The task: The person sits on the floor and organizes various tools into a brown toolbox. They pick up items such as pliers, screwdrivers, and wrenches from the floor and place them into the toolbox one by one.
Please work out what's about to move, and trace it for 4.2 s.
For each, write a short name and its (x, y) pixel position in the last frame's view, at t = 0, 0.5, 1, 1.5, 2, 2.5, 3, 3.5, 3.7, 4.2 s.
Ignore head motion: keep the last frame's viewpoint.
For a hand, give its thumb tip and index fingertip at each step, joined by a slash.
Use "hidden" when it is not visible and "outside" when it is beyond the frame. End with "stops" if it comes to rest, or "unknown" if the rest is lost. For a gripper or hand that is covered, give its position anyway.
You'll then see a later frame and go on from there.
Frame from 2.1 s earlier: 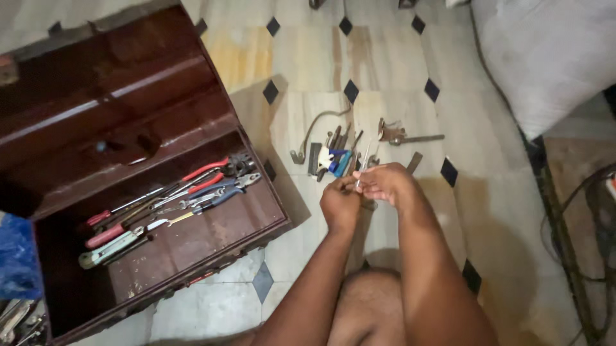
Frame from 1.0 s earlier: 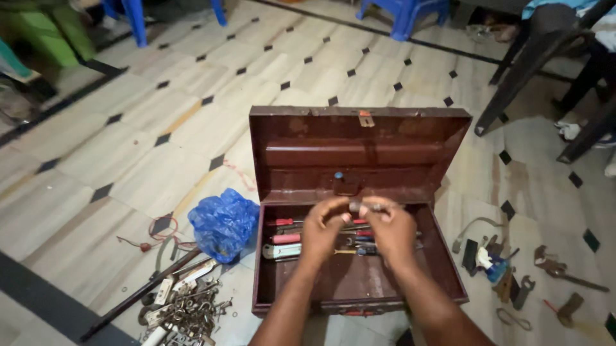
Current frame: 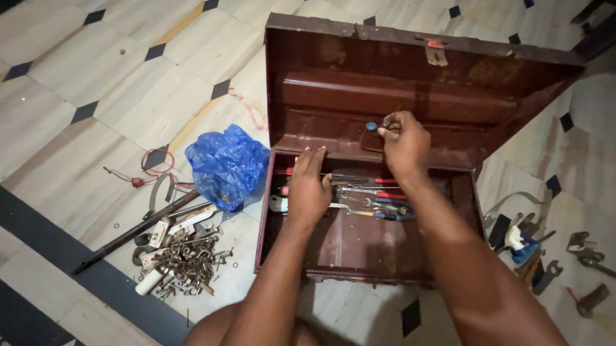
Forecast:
small amber-handled screwdriver: (529, 265) (529, 265) (529, 265) (529, 265) (529, 265) (529, 265) (529, 271) (516, 277) (531, 279) (519, 256)
left hand: (329, 176)/(321, 147) (358, 190)/(355, 155) (357, 194)/(353, 158) (368, 184)/(360, 159) (480, 243)/(473, 238) (548, 293)/(544, 290) (546, 295)/(533, 284) (545, 293)/(532, 290) (550, 297)/(540, 297) (531, 289)/(518, 283)
right hand: (381, 129)/(389, 121) (380, 132)/(385, 127) (386, 133)/(386, 126) (421, 177)/(429, 162) outside outside (533, 277)/(525, 272) (525, 275)/(518, 272) (542, 276)/(535, 273) (535, 274)/(515, 262)

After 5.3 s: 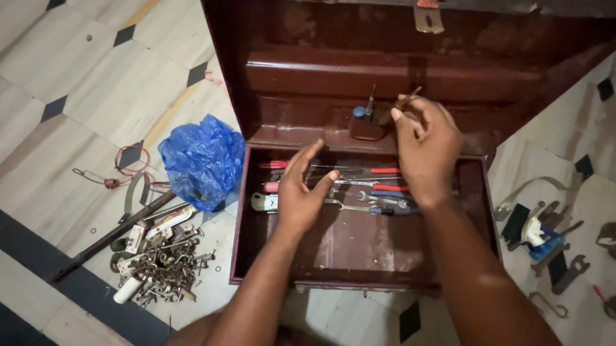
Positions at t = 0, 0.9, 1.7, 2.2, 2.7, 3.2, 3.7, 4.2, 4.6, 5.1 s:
small amber-handled screwdriver: (399, 106) (377, 105) (377, 110) stops
slim silver ring spanner: (559, 260) (559, 260) (559, 260) (559, 260) (559, 260) (567, 264) (557, 267) (605, 298) (430, 252) (352, 218)
left hand: (337, 174)/(321, 140) (339, 178)/(327, 145) (409, 244)/(409, 225) (560, 300)/(554, 292) (581, 279)/(577, 277) (567, 294)/(559, 274) (549, 287)/(548, 280) (583, 329)/(578, 316) (395, 272)/(396, 256) (327, 218)/(334, 211)
right hand: (397, 113)/(405, 97) (374, 117)/(383, 107) (524, 275)/(514, 252) outside outside (553, 283)/(536, 271) (541, 278)/(525, 269) outside (494, 261)/(471, 250) (387, 223)/(377, 210)

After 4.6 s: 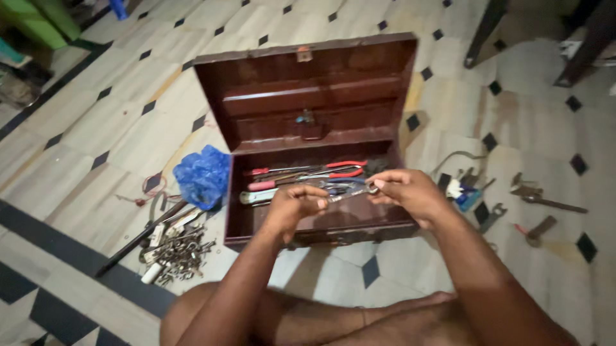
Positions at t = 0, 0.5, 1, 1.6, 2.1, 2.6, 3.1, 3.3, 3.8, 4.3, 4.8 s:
slim silver ring spanner: (350, 193) (315, 200) (311, 203) (308, 191) (309, 192) (310, 200) (310, 198) (307, 190) stops
left hand: (322, 203)/(324, 195) (293, 199)/(298, 194) (288, 205)/(293, 199) (297, 202)/(299, 191) (294, 204)/(300, 200) (297, 208)/(299, 203) (299, 206)/(297, 205) (300, 204)/(297, 203) (296, 211)/(294, 211) (297, 209)/(299, 207) (296, 191)/(294, 194)
right hand: (380, 182)/(371, 183) (340, 199)/(333, 191) (329, 208)/(322, 200) (325, 200)/(324, 187) (324, 202)/(323, 190) (330, 208)/(327, 201) (330, 207)/(326, 200) (326, 207)/(324, 198) (326, 206)/(327, 199) (327, 208)/(328, 199) (327, 196)/(322, 193)

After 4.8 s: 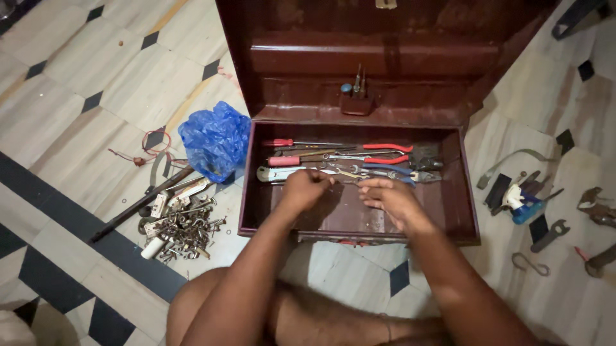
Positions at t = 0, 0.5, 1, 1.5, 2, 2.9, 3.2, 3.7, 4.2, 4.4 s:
S-shaped metal hook: (530, 264) (530, 264) (530, 264) (530, 264) (530, 264) (569, 260) (531, 246) (352, 196) (321, 171) (332, 170)
left hand: (332, 184)/(328, 184) (333, 171)/(331, 177) (419, 190)/(414, 198) (569, 244)/(557, 251) (523, 256)/(516, 250) (548, 254)/(545, 247) (493, 242)/(492, 230) (327, 200)/(330, 197) (298, 162)/(301, 163) (311, 163)/(318, 158)
right hand: (368, 192)/(361, 187) (439, 171)/(431, 159) outside/(593, 208) outside (586, 268)/(575, 263) (603, 261)/(588, 253) (569, 248)/(556, 237) (378, 193)/(375, 192) (346, 177)/(345, 174) (355, 169)/(354, 168)

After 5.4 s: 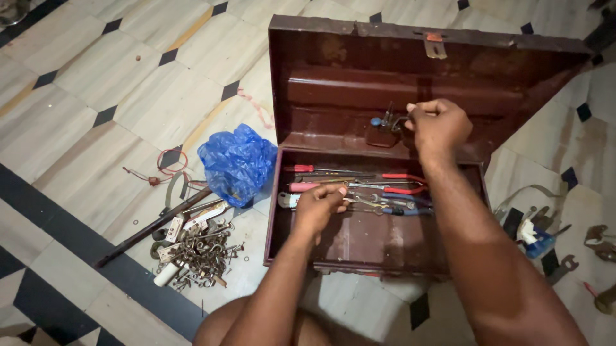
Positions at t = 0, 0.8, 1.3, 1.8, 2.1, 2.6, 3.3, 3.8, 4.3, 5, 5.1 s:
S-shaped metal hook: (399, 121) (375, 184) (348, 191) (334, 182) stops
flat dark open-ended wrench: (562, 270) (562, 270) (562, 270) (562, 270) (562, 270) (562, 270) (562, 270) (562, 270) (561, 276) (536, 276) (538, 278)
left hand: (344, 191)/(346, 189) (328, 194)/(329, 190) (328, 200)/(333, 198) (319, 202)/(320, 186) (321, 200)/(321, 185) (324, 196)/(325, 186) (400, 219)/(394, 227) (593, 295)/(586, 294) (559, 287)/(551, 278) (552, 292)/(545, 285) (552, 295)/(546, 290)
right hand: (414, 106)/(416, 110) (380, 176)/(378, 169) (368, 193)/(363, 188) (354, 180)/(351, 176) (354, 180)/(348, 177) (355, 181)/(351, 179) (438, 232)/(427, 222) outside (588, 300)/(577, 290) (536, 292)/(527, 287) (540, 293)/(531, 289)

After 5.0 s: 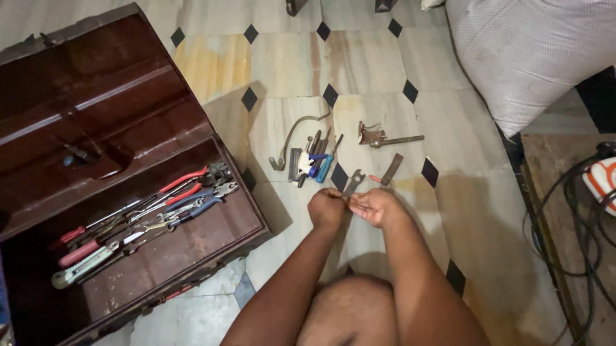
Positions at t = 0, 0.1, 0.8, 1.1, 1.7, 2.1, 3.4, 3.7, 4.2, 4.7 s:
flat dark open-ended wrench: (352, 185) (352, 187) (354, 202) (301, 200) (157, 239) (180, 243) (181, 248) (158, 230) (101, 135) (100, 138)
left hand: (344, 199)/(340, 196) (344, 202)/(341, 200) (341, 226)/(340, 220) (269, 245)/(271, 229) (119, 263)/(121, 253) (142, 262)/(146, 257) (138, 260)/(144, 253) (128, 255)/(127, 242) (115, 234)/(107, 221) (112, 232)/(108, 223)
right hand: (360, 197)/(353, 197) (359, 197)/(353, 198) (375, 183)/(367, 181) (321, 177)/(314, 172) (178, 223)/(175, 220) (203, 229)/(197, 229) (194, 234)/(195, 232) (158, 215)/(163, 205) (73, 131)/(69, 115) (75, 142)/(68, 131)

